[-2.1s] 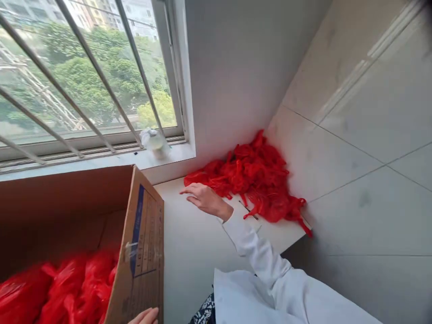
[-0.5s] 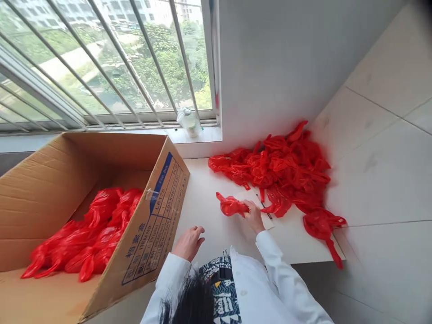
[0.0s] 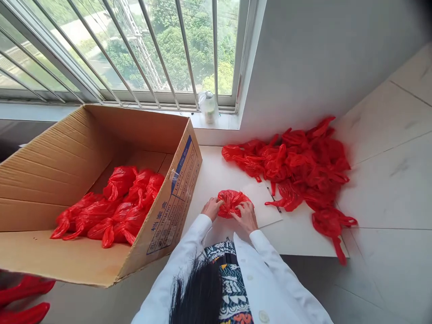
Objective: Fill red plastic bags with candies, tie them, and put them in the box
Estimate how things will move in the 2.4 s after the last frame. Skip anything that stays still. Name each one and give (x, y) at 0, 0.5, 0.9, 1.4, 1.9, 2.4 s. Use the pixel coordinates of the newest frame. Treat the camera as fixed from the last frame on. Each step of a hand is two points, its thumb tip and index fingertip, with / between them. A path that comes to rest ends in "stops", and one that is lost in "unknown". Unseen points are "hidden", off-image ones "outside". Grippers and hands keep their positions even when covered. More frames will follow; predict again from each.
left hand: (218, 207)/(223, 205) (220, 202)/(222, 203) (210, 205)/(214, 198) (221, 209)/(223, 206) (220, 200)/(220, 193) (203, 221)/(201, 219)
right hand: (233, 213)/(235, 209) (238, 205)/(238, 207) (244, 212)/(241, 206) (240, 205)/(238, 206) (244, 210)/(246, 204) (254, 201)/(254, 197)

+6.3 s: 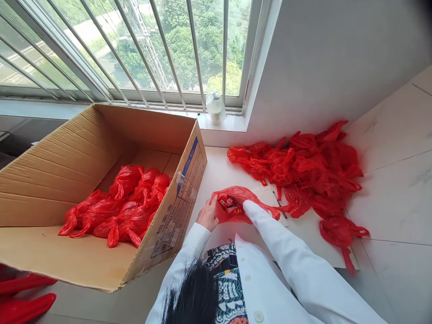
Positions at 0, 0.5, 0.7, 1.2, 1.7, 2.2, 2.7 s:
red plastic bag: (235, 203) (240, 205) (242, 207) (247, 206) (248, 208) (248, 204) (244, 207)
left hand: (215, 218)/(218, 195) (220, 217)/(225, 194) (223, 218)/(227, 195) (222, 217)/(226, 193) (219, 220)/(226, 200) (223, 212)/(224, 189) (222, 217)/(226, 194)

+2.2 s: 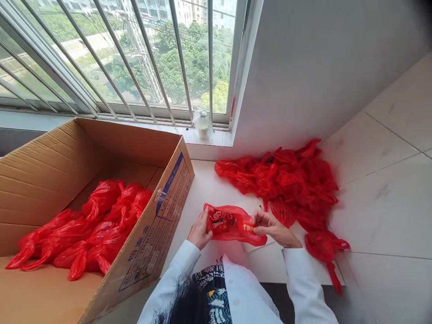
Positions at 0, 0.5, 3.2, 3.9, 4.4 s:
red plastic bag: (233, 223) (229, 227) (216, 224) (216, 230) (213, 233)
right hand: (252, 227)/(251, 223) (230, 234)/(223, 230) (218, 228)/(216, 230) (218, 218)/(212, 218) (234, 228)/(227, 217)

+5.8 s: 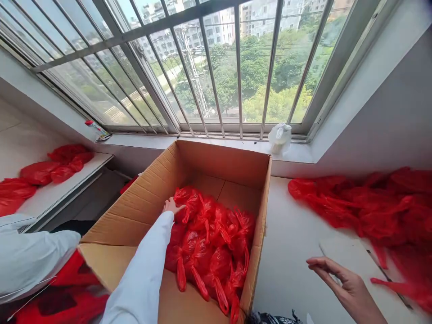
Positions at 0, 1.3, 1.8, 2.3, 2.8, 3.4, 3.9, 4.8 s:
red plastic bag: (186, 202) hidden hidden hidden (195, 200) stops
red plastic bag: outside outside outside outside outside (345, 281) (342, 274) (353, 281)
right hand: (316, 270)/(311, 263) (381, 318)/(367, 300) outside outside (421, 308)/(387, 282) (330, 277)/(321, 261) (355, 272)/(353, 272) (357, 262)/(353, 262)

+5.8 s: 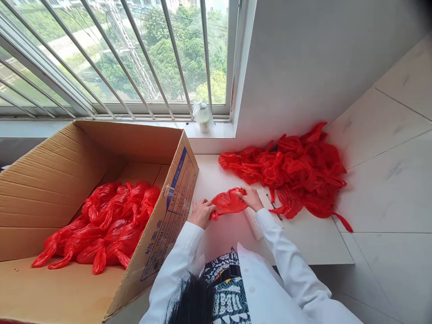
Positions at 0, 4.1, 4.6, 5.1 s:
left hand: (211, 213)/(217, 216) (219, 225)/(221, 226) (219, 226)/(222, 226) (209, 223)/(218, 219)
right hand: (237, 192)/(240, 195) (235, 211)/(231, 202) unknown

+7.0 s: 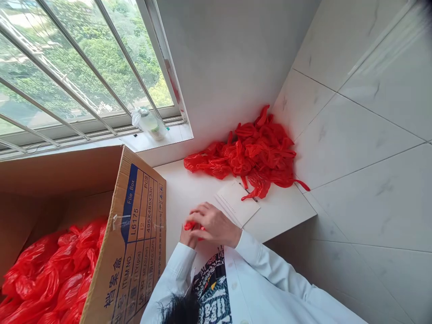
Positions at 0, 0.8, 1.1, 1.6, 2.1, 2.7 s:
red plastic bag: (192, 226) (202, 219) (206, 224) (203, 224) (199, 229) (206, 227)
left hand: (202, 216)/(205, 215) (205, 224)/(198, 222) (196, 221)/(202, 218) (194, 224)/(199, 223) (196, 232)/(198, 235) (198, 234)/(199, 234)
right hand: (193, 226)/(189, 221) (215, 209)/(207, 208) (200, 211)/(194, 213) (203, 209)/(199, 210) (206, 222)/(206, 224) (221, 205)/(219, 205)

